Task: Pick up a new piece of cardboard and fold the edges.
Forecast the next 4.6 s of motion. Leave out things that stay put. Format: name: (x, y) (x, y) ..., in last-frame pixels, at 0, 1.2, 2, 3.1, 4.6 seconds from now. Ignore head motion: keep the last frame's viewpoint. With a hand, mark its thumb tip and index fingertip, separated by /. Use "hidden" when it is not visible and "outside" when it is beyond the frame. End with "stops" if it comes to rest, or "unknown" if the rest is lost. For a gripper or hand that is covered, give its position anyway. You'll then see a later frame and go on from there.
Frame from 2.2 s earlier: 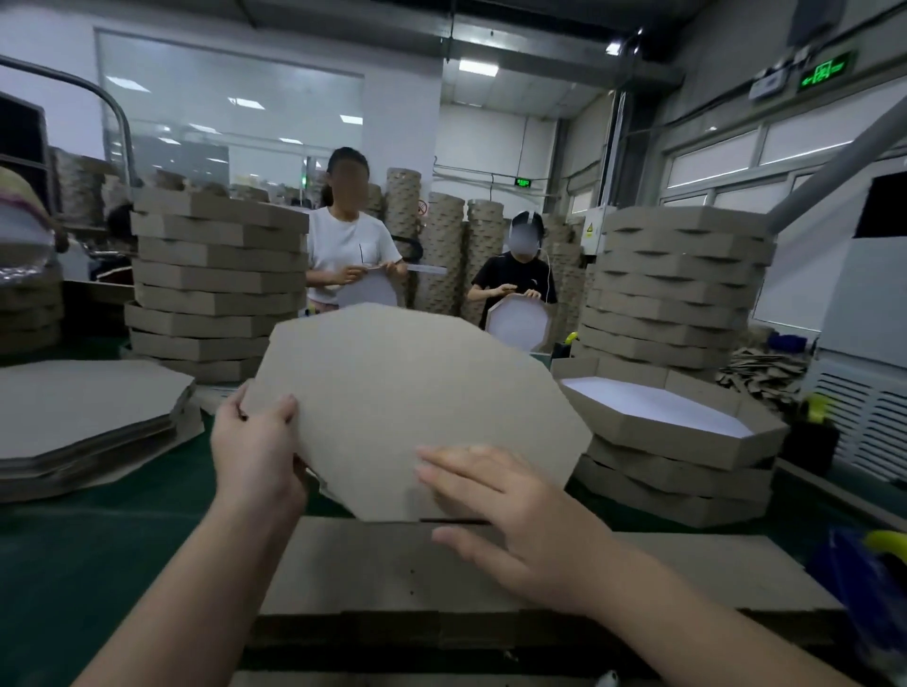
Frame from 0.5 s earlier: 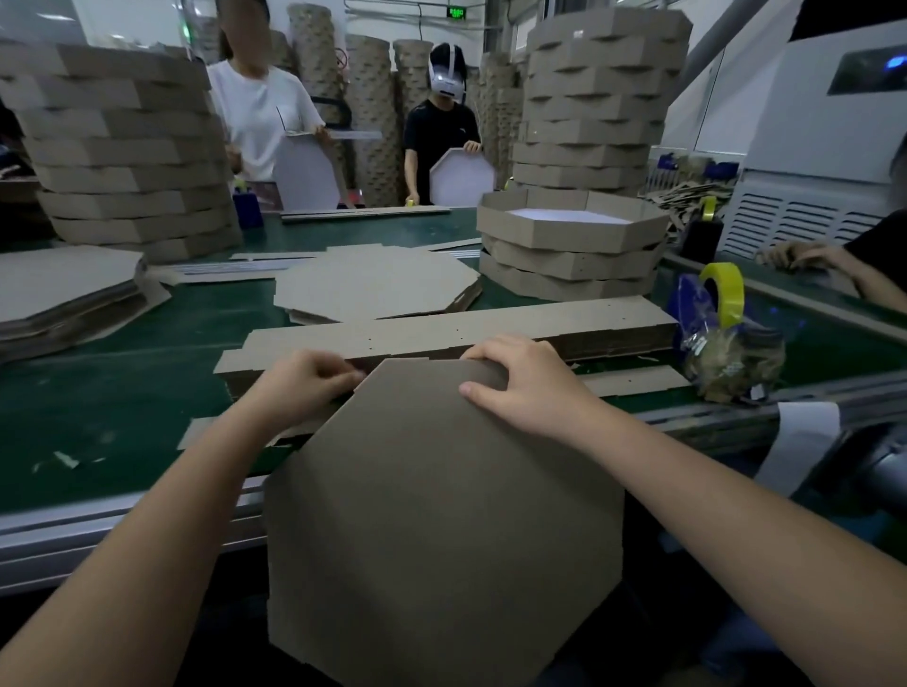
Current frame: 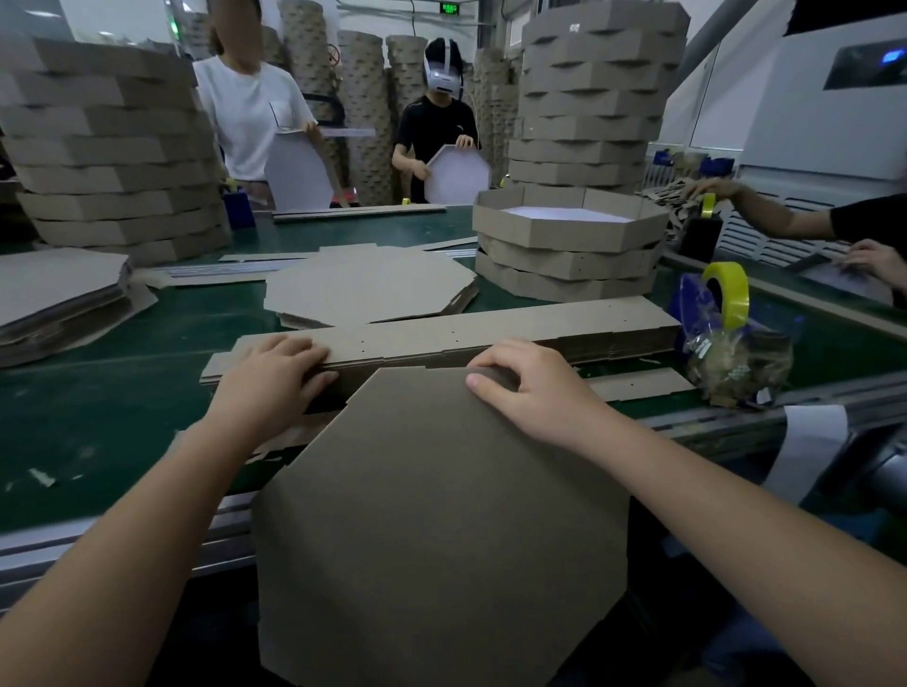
octagonal cardboard panel: (442, 538) (452, 503) (452, 503) (469, 523) (472, 532)
long creased cardboard strip: (451, 337) (626, 93) (635, 296) (511, 364) (485, 384)
left hand: (330, 372)/(326, 341) (349, 271)/(410, 177) (528, 303)/(563, 251) (452, 423)/(401, 307) (447, 438)/(411, 311)
right hand: (468, 373)/(464, 374) outside/(697, 91) (797, 336)/(751, 377) (523, 375)/(503, 339) (519, 391)/(502, 339)

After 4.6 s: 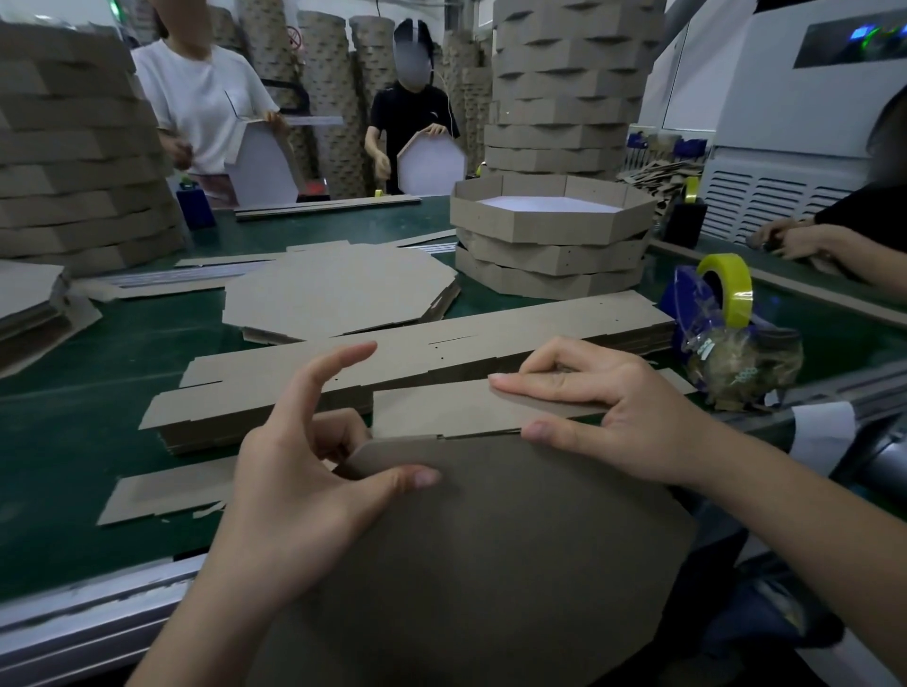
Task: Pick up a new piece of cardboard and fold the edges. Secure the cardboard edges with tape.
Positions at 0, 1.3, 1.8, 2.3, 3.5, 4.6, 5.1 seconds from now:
octagonal cardboard panel: (468, 574) (479, 572) (483, 572) (486, 579) (511, 567) (496, 583) (497, 589)
long creased cardboard strip: (475, 407) (523, 425) (534, 425) (552, 423) (609, 419) (592, 419) (581, 422)
piece of clear tape: hidden hidden hidden hidden (785, 374) (570, 437) (567, 448)
left hand: (436, 498)/(384, 342) (505, 449)/(530, 426) (518, 451)/(535, 421) (518, 447)/(545, 416) (568, 436)/(592, 409) (555, 442)/(559, 426) (549, 446)/(543, 408)
right hand: (517, 426)/(494, 362) (532, 410)/(491, 391) (543, 410)/(505, 391) (766, 294)/(750, 304) (780, 360)/(801, 372) (578, 428)/(570, 456) (573, 438)/(570, 475)

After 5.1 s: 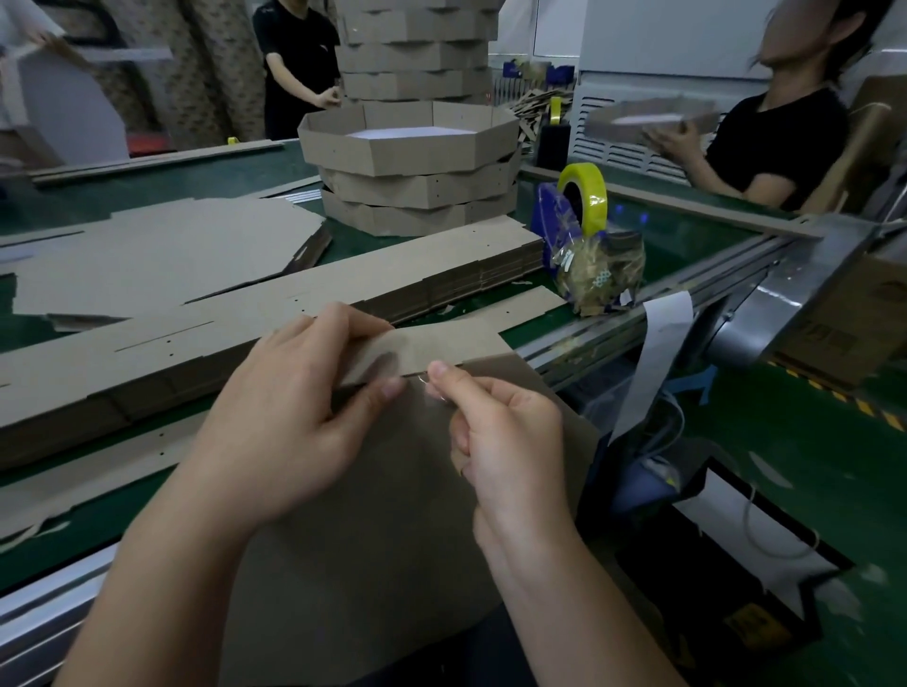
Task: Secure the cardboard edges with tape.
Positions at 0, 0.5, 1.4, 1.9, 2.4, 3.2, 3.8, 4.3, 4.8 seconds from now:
octagonal cardboard panel: (397, 531) (393, 531) (410, 521) (392, 536) (433, 513) (417, 548) (390, 529) (401, 506) (407, 505)
long creased cardboard strip: (432, 347) (451, 346) (437, 347) (456, 360) (502, 361) (498, 405) (473, 397) (491, 385) (496, 383)
left hand: (398, 379)/(395, 341) (408, 365)/(446, 337) (425, 400)/(404, 349) (496, 397)/(483, 340) (462, 422)/(463, 323) (481, 437)/(483, 393) (435, 425)/(463, 393) (450, 404)/(467, 382) (458, 399)/(473, 380)
right hand: (431, 366)/(425, 403) (433, 386)/(421, 400) (525, 366)/(502, 351) (512, 351)/(474, 330) (543, 339)/(531, 353) (517, 363)/(518, 391) (507, 358)/(499, 382) (576, 286)/(559, 293) (609, 215)/(607, 217)

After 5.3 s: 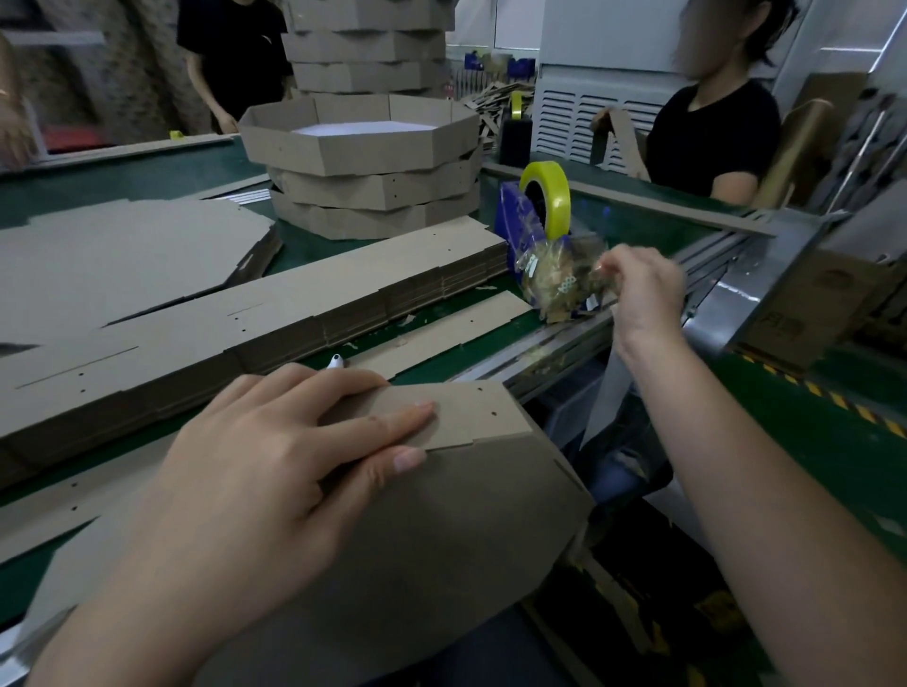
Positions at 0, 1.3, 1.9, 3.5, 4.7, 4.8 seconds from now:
octagonal cardboard panel: (361, 567) (345, 594) (360, 594) (471, 559) (353, 578) (350, 579)
long creased cardboard strip: (453, 415) (445, 416) (452, 413) (528, 379) (447, 412) (445, 411)
piece of clear tape: (595, 269) (431, 434) (438, 450) hidden hidden hidden
left hand: (410, 443)/(430, 413) (402, 490)/(405, 426) (446, 436)/(411, 455) (507, 484)/(498, 340) (418, 449)/(430, 420) (420, 451)/(430, 422)
right hand: (600, 260)/(601, 272) (450, 460)/(416, 487) (457, 475)/(421, 515) (657, 314)/(600, 320) (614, 205)/(602, 213) (592, 207)/(582, 232)

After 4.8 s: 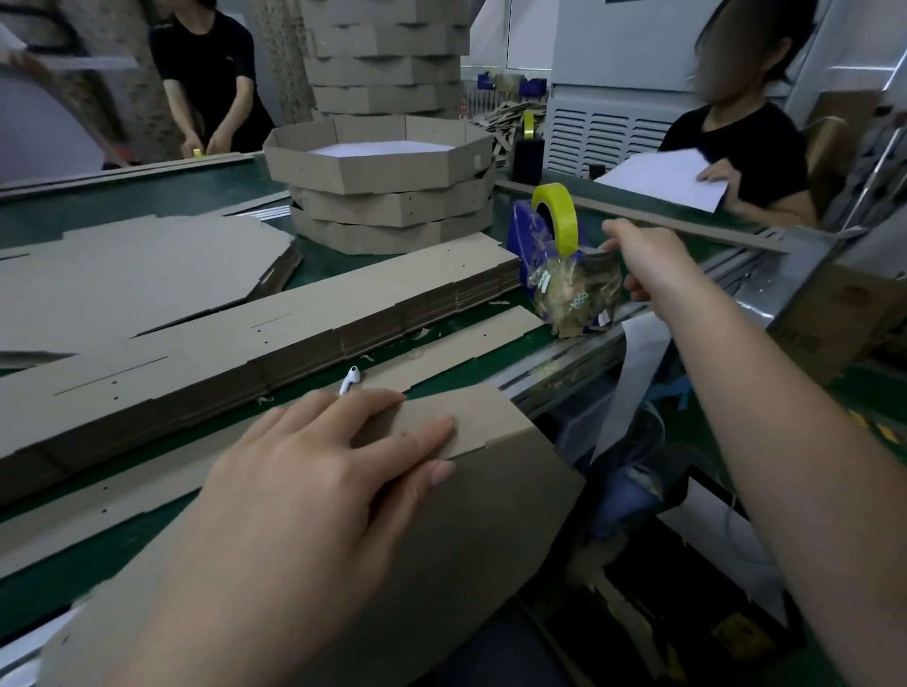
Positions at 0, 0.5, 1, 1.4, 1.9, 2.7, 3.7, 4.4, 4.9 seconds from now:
octagonal cardboard panel: (368, 581) (371, 575) (366, 578) (369, 583) (356, 573) (363, 579) (321, 678) outside (361, 649)
long creased cardboard strip: (461, 421) (462, 419) (460, 415) (461, 419) (448, 417) (444, 415) (419, 418) (482, 410) (459, 421)
piece of clear tape: hidden hidden (601, 285) (522, 339) (443, 449) (449, 450) hidden hidden hidden
left hand: (437, 458)/(446, 431) (433, 459)/(443, 436) (429, 461)/(439, 432) (429, 469)/(440, 444) (431, 473)/(431, 455) (438, 459)/(452, 444) (435, 450)/(405, 412) (451, 509)/(444, 390) (439, 460)/(458, 413)
right hand: (603, 224)/(593, 248) (607, 240)/(605, 238) (607, 292)/(601, 315) (536, 360)/(523, 367) (455, 451)/(440, 455) (451, 489)/(424, 494) (531, 406)/(515, 383) (582, 383)/(549, 377) (525, 362)/(502, 373)

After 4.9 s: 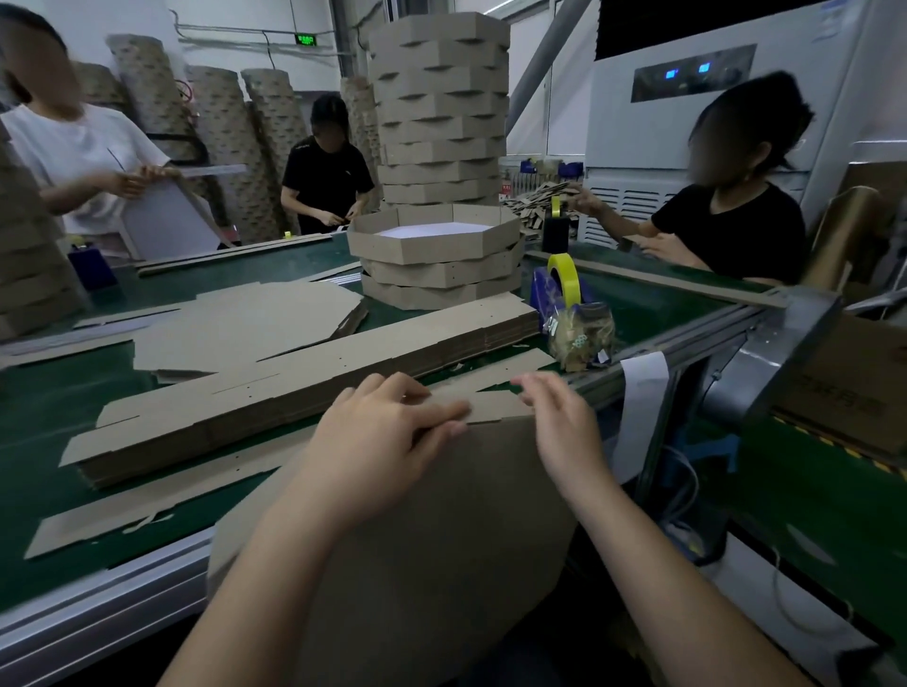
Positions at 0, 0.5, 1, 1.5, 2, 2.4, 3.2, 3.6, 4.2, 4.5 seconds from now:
octagonal cardboard panel: (404, 552) (399, 524) (399, 511) (404, 514) (398, 526) (395, 536) (396, 543) (392, 539) (370, 528) (340, 547)
long creased cardboard strip: (475, 408) (463, 406) (467, 399) (477, 401) (471, 402) (466, 403) (473, 405) (481, 406) (448, 395) (405, 396)
piece of clear tape: hidden hidden hidden (594, 319) (604, 353) (476, 406) (474, 432) (475, 429) hidden hidden
left hand: (457, 419)/(473, 398) (451, 418)/(465, 404) (450, 412)/(461, 401) (459, 410)/(468, 403) (455, 413)/(458, 401) (450, 441)/(454, 407) (448, 441)/(480, 399) (473, 419)/(488, 393) (452, 415)/(430, 420) (400, 452)/(382, 421)
right hand: (523, 374)/(509, 384) (588, 285)/(596, 306) (580, 289)/(581, 292) (599, 321)/(604, 330) (619, 353)/(628, 368) (484, 408)/(484, 417) (482, 425)/(478, 454) (478, 435)/(471, 450) (480, 443)/(472, 472) (437, 391)/(432, 421)

